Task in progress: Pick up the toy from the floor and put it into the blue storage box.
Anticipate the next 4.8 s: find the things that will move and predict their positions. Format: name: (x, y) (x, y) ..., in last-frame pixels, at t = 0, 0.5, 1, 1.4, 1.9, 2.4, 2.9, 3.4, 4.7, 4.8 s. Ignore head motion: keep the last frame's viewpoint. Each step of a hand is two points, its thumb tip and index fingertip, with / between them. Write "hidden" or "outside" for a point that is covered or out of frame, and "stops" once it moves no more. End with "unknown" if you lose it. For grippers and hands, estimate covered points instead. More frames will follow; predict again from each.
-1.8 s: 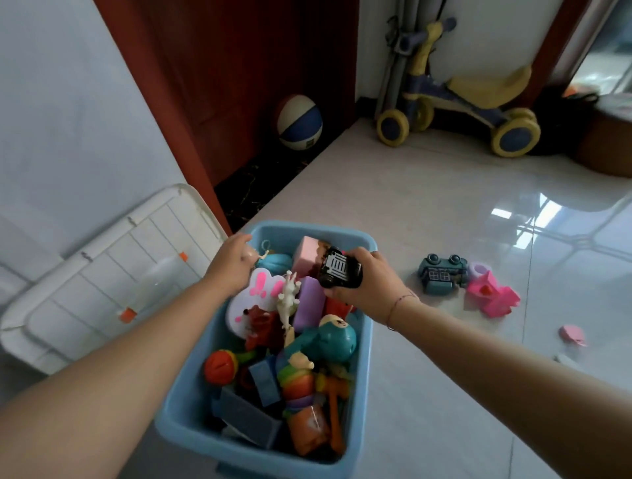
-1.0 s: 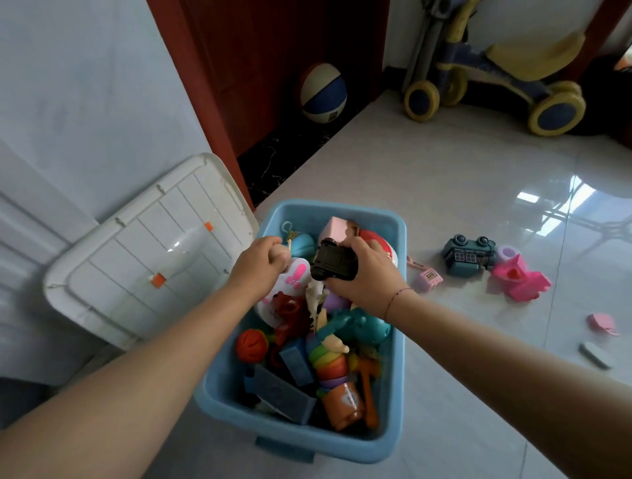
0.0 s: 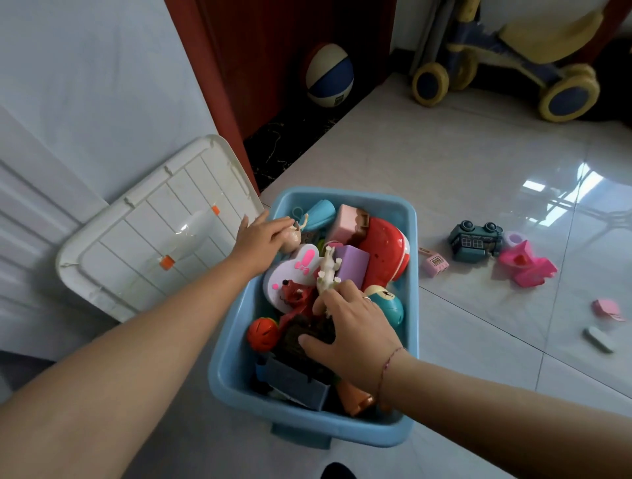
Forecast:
black toy car: (301, 341) (292, 365) stops
light pink toy cube: (434, 265) (434, 265) (434, 265) (434, 265) (441, 266) (447, 266) (452, 267) (422, 250) hidden hidden
bright pink toy block: (536, 272) (536, 272) (536, 272) (536, 272) (536, 272) (536, 272) (527, 282) (471, 266) (271, 278) (271, 278)
left hand: (283, 229)/(293, 217) (303, 229)/(301, 212) (345, 249)/(336, 229) (342, 261)/(337, 238) (399, 231)/(381, 195) (464, 270)/(448, 240) (446, 270)/(446, 257) (413, 264)/(412, 224) (425, 246)/(413, 210) (464, 237)/(452, 203)
right hand: (297, 334)/(311, 305) (333, 319)/(319, 305) (381, 241)/(381, 213) (381, 258)/(381, 223) (430, 239)/(450, 204) (524, 278)/(560, 249) (522, 283)/(535, 272) (465, 269)/(472, 237) (465, 243)/(479, 218) (489, 260)/(506, 235)

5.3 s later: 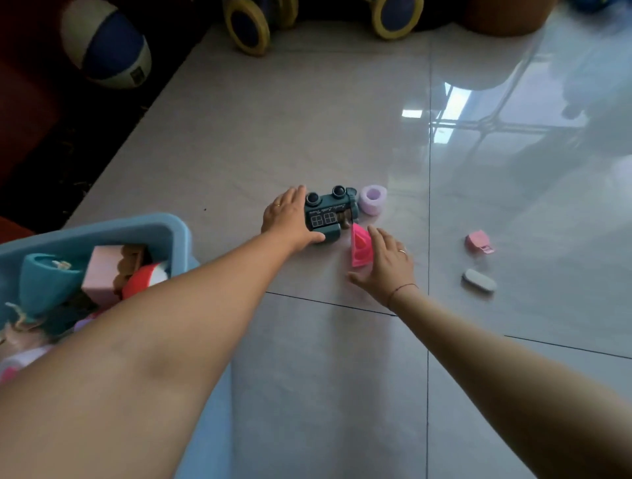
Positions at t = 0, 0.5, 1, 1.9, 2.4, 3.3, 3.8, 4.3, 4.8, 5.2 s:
bright pink triangular toy: (360, 246) (364, 245) (364, 264) outside outside (32, 410) (59, 381) stops
teal toy train: (330, 211) (332, 217) (302, 240) outside (0, 334) (18, 313) (5, 325) stops
left hand: (326, 234)/(299, 180) (336, 241)/(306, 202) (313, 269)/(273, 233) (1, 372)/outside outside/(11, 272) (52, 328)/(24, 275) outside (359, 247)/(337, 187) (381, 217)/(368, 178) (383, 213)/(381, 178)
right hand: (347, 272)/(371, 223) (363, 262)/(373, 225) (361, 277)/(368, 266) (43, 450)/(60, 405) (59, 410)/(40, 348) (37, 444)/(62, 405) (29, 437)/(44, 356) (447, 285)/(474, 240) (457, 286)/(472, 259) (467, 286)/(483, 260)

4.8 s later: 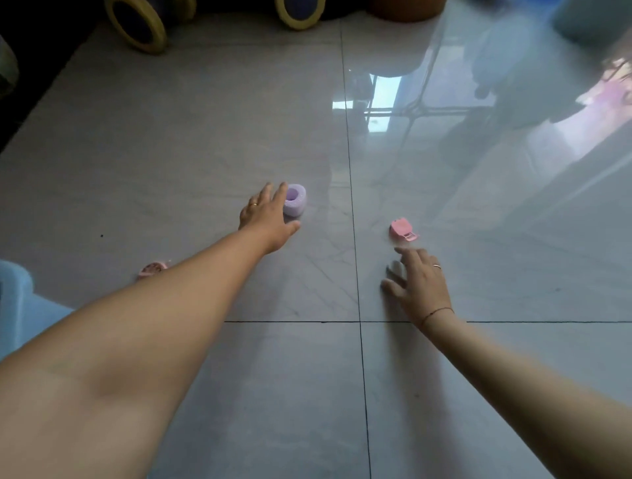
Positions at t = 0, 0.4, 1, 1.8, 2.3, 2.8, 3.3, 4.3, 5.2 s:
lilac ring toy: (293, 200) (300, 201) (362, 260) (181, 289) outside hidden hidden outside outside
white oblong toy piece: (397, 271) (397, 272) (403, 275) (271, 282) outside outside stops
small pink toy basket: (402, 229) (402, 229) (402, 229) (402, 229) (402, 229) (402, 229) (402, 229) (375, 288) outside
pink toy spoon: (153, 270) (153, 270) (153, 270) (153, 270) (153, 270) (153, 270) (153, 270) (205, 303) outside
left hand: (299, 219)/(281, 178) (304, 214)/(298, 176) (353, 284)/(351, 218) (186, 333)/(173, 251) outside outside (235, 286)/(211, 245) (209, 339)/(214, 320) unknown
right hand: (386, 279)/(397, 249) (395, 278)/(407, 249) (395, 274)/(412, 249) (260, 302)/(270, 274) outside (125, 431)/(127, 381) (380, 253)/(394, 213) (372, 290)/(366, 279) outside

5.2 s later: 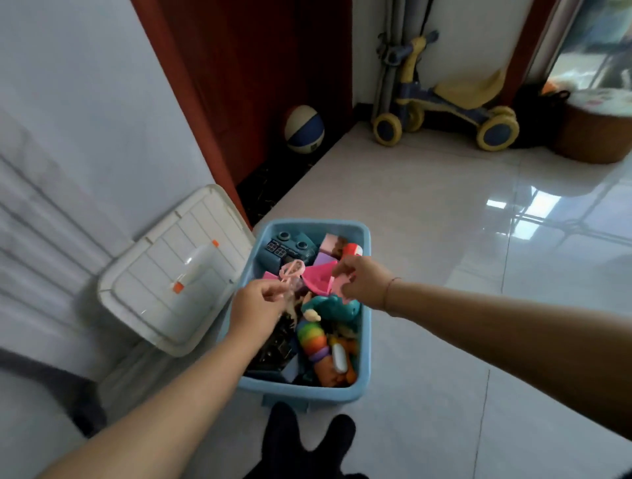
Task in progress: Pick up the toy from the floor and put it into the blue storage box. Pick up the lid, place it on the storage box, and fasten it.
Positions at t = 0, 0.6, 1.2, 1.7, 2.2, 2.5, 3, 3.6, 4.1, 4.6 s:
pink toy spoon: (291, 274) (386, 349) (386, 349) (386, 349) (386, 349) (386, 349) (386, 349) hidden hidden hidden
white lid with orange handle: (180, 267) (180, 267) (180, 267) (180, 267) (195, 268) (211, 276) (325, 268) (298, 294) (302, 298) (375, 277)
blue storage box: (301, 311) (301, 311) (383, 304) (397, 304) stops
left hand: (285, 299)/(290, 287) (242, 332)/(225, 322) (303, 315)/(306, 309) (162, 281)/(134, 271) (123, 269)/(102, 266) (170, 287)/(158, 287) (342, 296)/(302, 290) (394, 378)/(401, 335) (311, 330)/(303, 312) (305, 294)/(301, 284)
right hand: (346, 284)/(330, 277) (356, 330)/(374, 315) (450, 325)/(450, 321) (435, 289)/(455, 281) (248, 255)/(264, 228) (217, 269)/(239, 244) (315, 260)/(328, 244) (371, 305)/(374, 306) (369, 310)/(381, 309) (452, 332)/(467, 334)

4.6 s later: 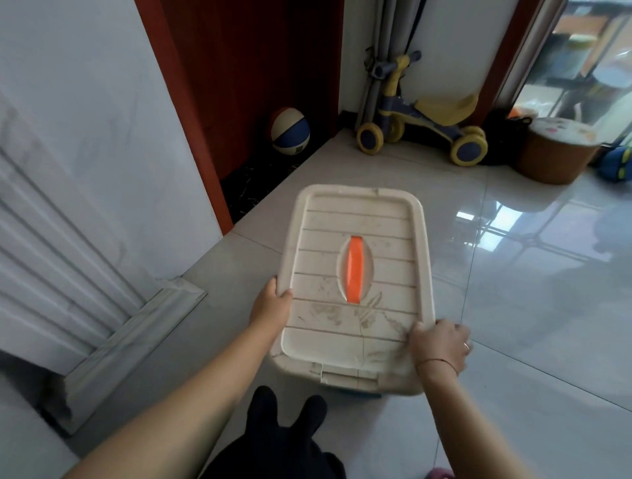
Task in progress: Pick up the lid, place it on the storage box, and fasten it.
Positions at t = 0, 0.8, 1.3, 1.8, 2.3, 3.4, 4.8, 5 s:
white lid with orange handle: (354, 277) (362, 280) (395, 292) (402, 296) (407, 244) (385, 250) (397, 286) (391, 295)
left hand: (289, 287)/(284, 278) (314, 251)/(300, 244) (335, 252)/(319, 225) (317, 292)/(308, 291) (360, 281)/(361, 274) (411, 330)/(408, 291) (315, 271)/(297, 273) (304, 290)/(283, 298)
right hand: (422, 326)/(435, 329) (423, 257)/(424, 276) (422, 345)/(404, 369) (504, 318)/(501, 339) (507, 261)/(513, 272) (476, 273)/(479, 283) (480, 296)/(485, 290) (474, 297)/(481, 288)

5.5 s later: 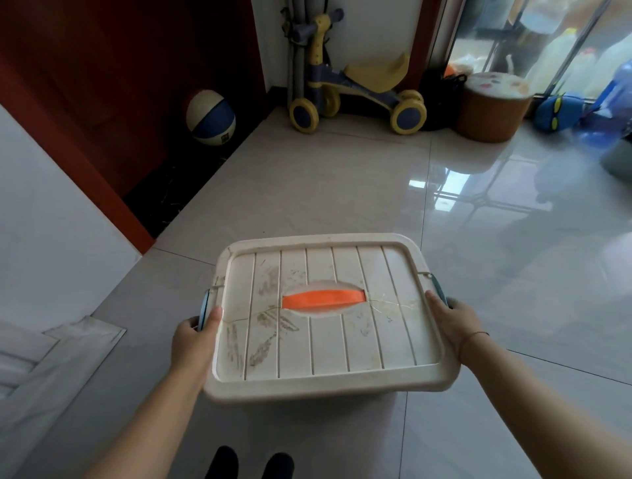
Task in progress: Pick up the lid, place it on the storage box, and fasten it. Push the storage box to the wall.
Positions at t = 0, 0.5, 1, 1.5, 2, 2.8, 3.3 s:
white lid with orange handle: (326, 308) (326, 308) (327, 310) (328, 307) (321, 307) (81, 361) (72, 360)
blue storage box: hidden hidden hidden hidden (290, 441) outside outside
left hand: (219, 307)/(218, 327) (215, 305)/(207, 317) (224, 305)/(219, 310) (223, 294)/(216, 302) (210, 328)/(211, 333) outside outside
right hand: (427, 290)/(425, 308) (430, 290)/(431, 296) (424, 296)/(434, 277) (423, 292)/(432, 274) (421, 304)/(424, 303) (179, 274)/(185, 264) (165, 262)/(168, 254)

